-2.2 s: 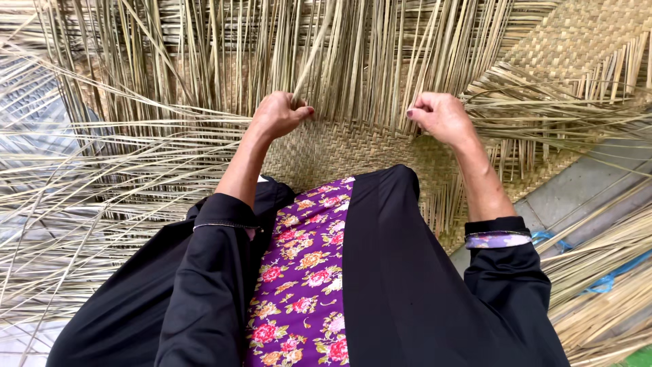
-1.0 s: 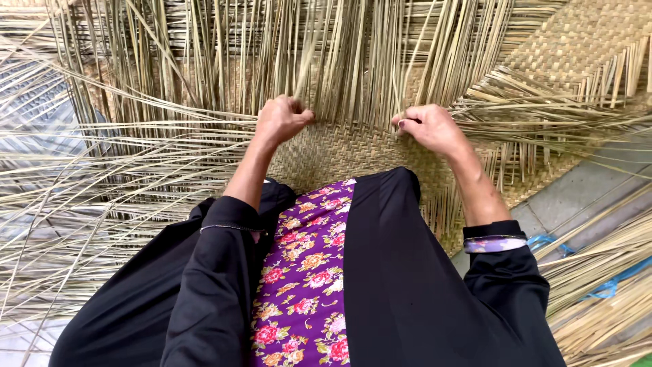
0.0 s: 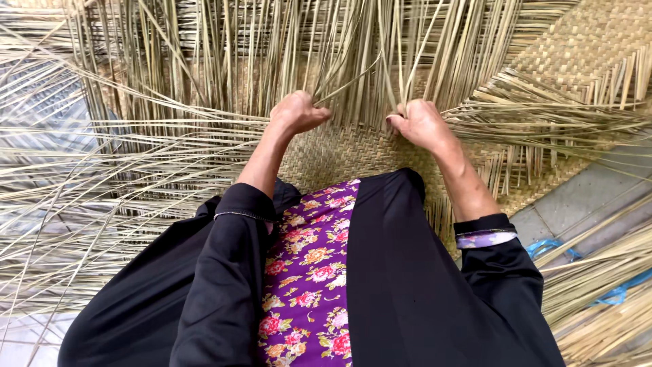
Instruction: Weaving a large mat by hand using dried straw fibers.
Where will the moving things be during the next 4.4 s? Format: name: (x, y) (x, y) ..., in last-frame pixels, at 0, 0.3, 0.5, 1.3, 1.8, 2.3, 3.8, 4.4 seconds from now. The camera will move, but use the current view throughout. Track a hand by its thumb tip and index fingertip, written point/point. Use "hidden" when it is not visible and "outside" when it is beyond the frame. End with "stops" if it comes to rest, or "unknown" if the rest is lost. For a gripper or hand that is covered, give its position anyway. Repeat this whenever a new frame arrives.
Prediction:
bunch of dried straw strands: (336, 61) (337, 47) (337, 48) (349, 61) (349, 60) (350, 60) (355, 61) (378, 46)
bunch of dried straw strands: (410, 61) (414, 52) (422, 57) (406, 53) (389, 54) (394, 52) (378, 49) (409, 22)
left hand: (323, 110)/(312, 117) (323, 96)/(324, 98) (325, 103)/(328, 107) (337, 110)/(330, 112) (338, 111)/(329, 114) (345, 115)/(341, 120) (362, 118)/(348, 121) (385, 90)/(382, 96)
right hand: (392, 118)/(399, 125) (391, 120)/(394, 121) (396, 123)/(396, 120) (393, 129)/(394, 125) (375, 116)/(387, 121) (381, 125)/(378, 120) (368, 116)/(372, 119) (392, 58)/(398, 57)

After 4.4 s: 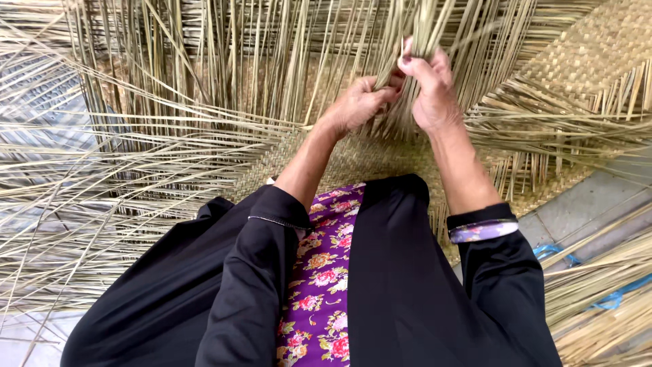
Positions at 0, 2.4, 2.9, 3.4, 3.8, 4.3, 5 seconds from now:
bunch of dried straw strands: (391, 51) (340, 63) (340, 63) (331, 63) (341, 58) (332, 58) (323, 58)
bunch of dried straw strands: (426, 29) (425, 76) (425, 76) (425, 76) (425, 76) (425, 76) (447, 71)
left hand: (394, 94)/(390, 100) (305, 117)/(307, 112) (301, 111)/(303, 105) (310, 108)/(307, 109) (317, 114)/(312, 110) (311, 116)/(314, 114) (320, 111)/(313, 115)

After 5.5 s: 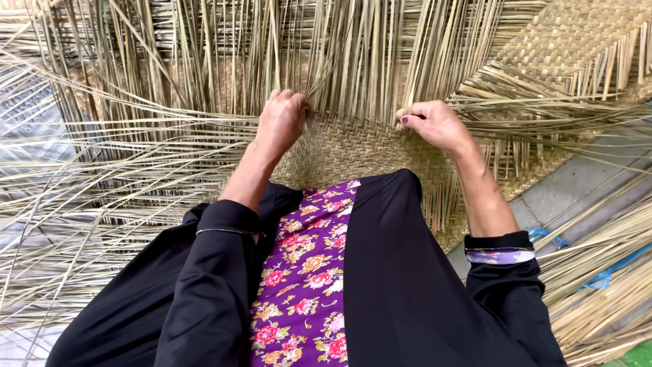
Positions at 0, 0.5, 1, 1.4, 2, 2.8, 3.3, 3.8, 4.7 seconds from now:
bunch of dried straw strands: (320, 61) (307, 52) (332, 55) (334, 55) (323, 51) (335, 54) (339, 54) (340, 54) (359, 45)
bunch of dried straw strands: (416, 61) (417, 53) (391, 56) (408, 51) (387, 50) (382, 56) (364, 56) (366, 56) (371, 25)
left hand: (301, 108)/(303, 107) (310, 106)/(306, 113) (313, 111)/(311, 113) (316, 114)/(313, 116) (316, 106)/(312, 115) (329, 108)/(323, 113) (337, 111)/(333, 116) (343, 102)/(339, 109) (362, 82)/(360, 86)
right hand: (404, 118)/(401, 121) (403, 122)/(405, 124) (386, 114)/(387, 121) (392, 121)/(397, 123) (374, 110)/(383, 115) (374, 124)/(368, 124) (367, 124)/(365, 118) (352, 115)/(355, 112) (372, 38)/(368, 57)

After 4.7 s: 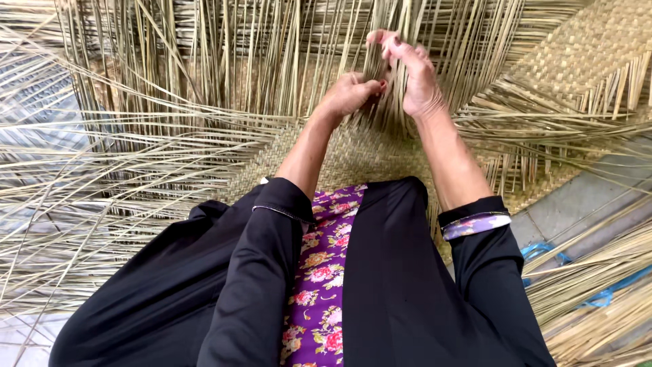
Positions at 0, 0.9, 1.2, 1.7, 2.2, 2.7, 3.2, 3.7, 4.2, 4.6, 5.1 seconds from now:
bunch of dried straw strands: (379, 51) (331, 58) (331, 58) (331, 58) (331, 58) (331, 58) (325, 60) (314, 56) (304, 55) (310, 57) (328, 56)
bunch of dried straw strands: (407, 31) (397, 68) (397, 68) (397, 68) (397, 68) (397, 68) (426, 68) (434, 67) (407, 61) (422, 65) (430, 65)
left hand: (379, 87)/(376, 91) (231, 92)/(225, 92) (13, 136)/(11, 147) (290, 108)/(299, 92) (286, 115)/(293, 110) (305, 113)/(305, 113) (301, 111)/(307, 105) (305, 111)/(301, 112) (308, 109)/(309, 109) (318, 109)/(314, 111) (317, 112)/(313, 114)
right hand: (395, 44)/(389, 63) (394, 147)/(387, 127) (375, 182)/(382, 145) (443, 140)/(441, 144) (412, 156)/(414, 148) (411, 129)/(410, 126) (417, 126)/(419, 122) (427, 130)/(424, 126) (402, 127)/(405, 122) (408, 125)/(407, 123) (406, 120)/(414, 127)

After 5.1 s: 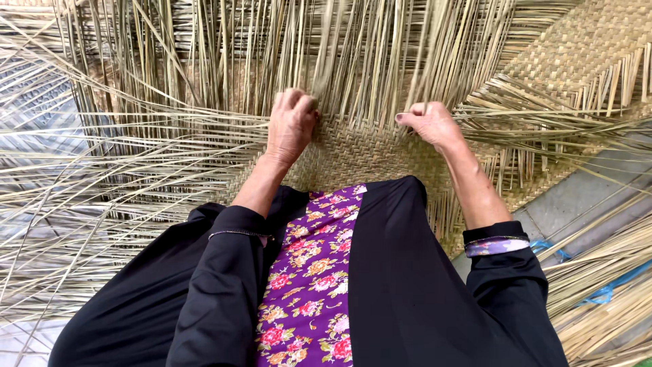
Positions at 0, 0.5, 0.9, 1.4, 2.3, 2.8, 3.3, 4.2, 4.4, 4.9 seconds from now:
bunch of dried straw strands: (324, 56) (320, 58) (317, 55) (337, 60) (337, 57) (339, 54) (353, 56) (345, 56) (344, 39) (360, 62)
bunch of dried straw strands: (423, 59) (411, 60) (401, 56) (395, 58) (404, 54) (408, 59) (397, 54) (386, 54) (385, 57) (380, 55)
left hand: (314, 112)/(310, 114) (311, 109)/(311, 111) (321, 109)/(317, 114) (323, 111)/(325, 110) (331, 114)/(327, 114) (330, 113)/(328, 106) (333, 109)/(336, 114) (339, 107)/(335, 113) (343, 89)/(342, 94) (343, 120)/(346, 120)
right hand: (402, 120)/(410, 126) (402, 120)/(398, 123) (395, 118)/(399, 123) (392, 113)/(392, 116) (391, 115)/(397, 120) (393, 119)/(387, 124) (383, 114)/(389, 120) (371, 113)/(378, 119) (369, 113)/(376, 119) (373, 118)/(368, 112)

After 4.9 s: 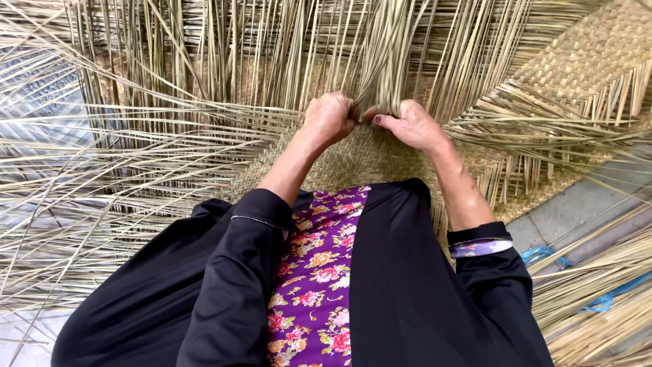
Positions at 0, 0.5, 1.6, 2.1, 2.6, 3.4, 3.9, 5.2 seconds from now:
bunch of dried straw strands: (369, 61) (367, 60) (361, 38) (353, 43) (340, 55) (340, 55) (340, 55) (334, 53)
bunch of dried straw strands: (392, 56) (391, 58) (412, 63) (412, 63) (412, 63) (412, 63) (412, 63) (460, 59)
left hand: (349, 119)/(352, 119) (352, 115)/(348, 119) (355, 91)/(354, 90) (314, 96)/(331, 86) (228, 95)/(234, 88) (300, 99)/(307, 79) (305, 117)/(308, 109) (315, 110)/(315, 105)
right hand: (380, 118)/(375, 112) (363, 114)/(370, 112) (447, 32)/(460, 24) (384, 143)/(393, 116) (381, 160)/(389, 129) (442, 130)/(441, 139) (443, 143)/(438, 145) (439, 112)/(438, 110)

